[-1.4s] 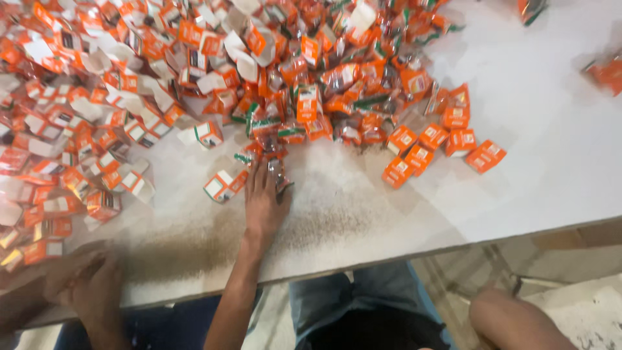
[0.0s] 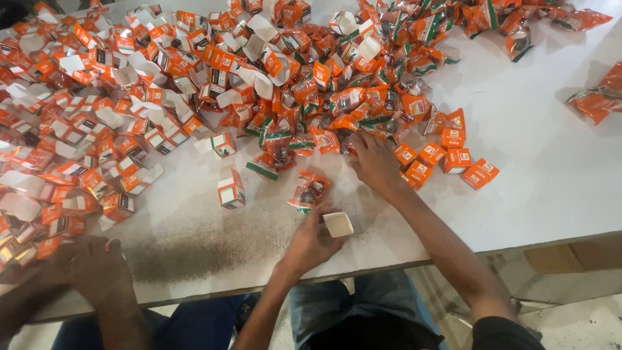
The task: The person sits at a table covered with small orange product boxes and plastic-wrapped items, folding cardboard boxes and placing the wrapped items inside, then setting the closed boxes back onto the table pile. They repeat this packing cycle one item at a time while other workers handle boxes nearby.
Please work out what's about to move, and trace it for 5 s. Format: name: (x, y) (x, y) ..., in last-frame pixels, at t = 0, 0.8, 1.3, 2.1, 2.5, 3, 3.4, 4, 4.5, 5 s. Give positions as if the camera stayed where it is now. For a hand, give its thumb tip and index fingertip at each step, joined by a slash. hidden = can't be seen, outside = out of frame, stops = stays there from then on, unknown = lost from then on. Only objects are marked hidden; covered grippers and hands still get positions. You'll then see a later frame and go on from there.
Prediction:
small orange cardboard box: (337, 226) (349, 219) (354, 220) (348, 217) (347, 219) (346, 215) (348, 213) (346, 221) (344, 220) (378, 183)
orange plastic-wrapped item: (352, 144) (359, 221) (362, 223) (347, 225) (344, 225) (347, 219) hidden hidden hidden hidden
orange and green plastic-wrapped item: (309, 191) (309, 191) (309, 191) (309, 191) (309, 191) (309, 191) (309, 191) (309, 191) (309, 191) (332, 220)
left hand: (343, 238)/(328, 205) (354, 237)/(346, 206) (358, 237)/(354, 206) (355, 237)/(342, 207) (354, 237)/(342, 208) (347, 227)/(340, 209) (349, 226)/(347, 216) (341, 241)/(340, 228) (344, 249)/(342, 238) (325, 230)/(317, 204)
right hand: (347, 157)/(347, 134) (359, 235)/(364, 212) (364, 237)/(363, 214) (356, 230)/(348, 217) (347, 239)/(345, 213) (353, 229)/(359, 202) (356, 235)/(349, 212) (359, 237)/(351, 219) (352, 242)/(350, 231) (343, 235)/(331, 207)

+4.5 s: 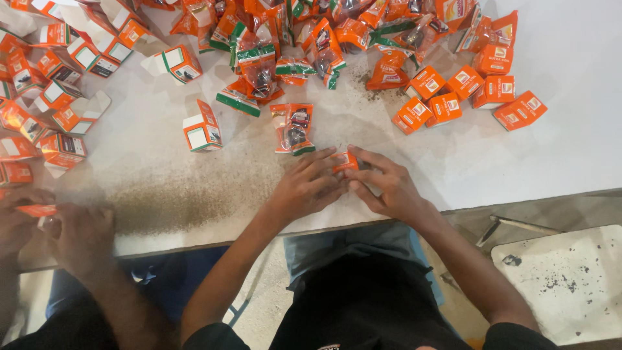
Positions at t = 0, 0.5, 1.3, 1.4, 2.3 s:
small orange cardboard box: (344, 162) (390, 117) stops
small orange cardboard box: (202, 129) (202, 129) (326, 162) (330, 167) (336, 168)
orange and green plastic-wrapped item: (294, 128) (331, 166) (381, 169) (373, 170) (346, 162)
left hand: (342, 192)/(340, 180) (321, 172)/(311, 139) (334, 184)/(332, 154) (344, 187)/(338, 151) (346, 190)/(335, 139)
right hand: (352, 185)/(350, 174) (341, 177)/(328, 146) (387, 165)/(391, 143) (379, 164)/(385, 143) (352, 188)/(338, 165)

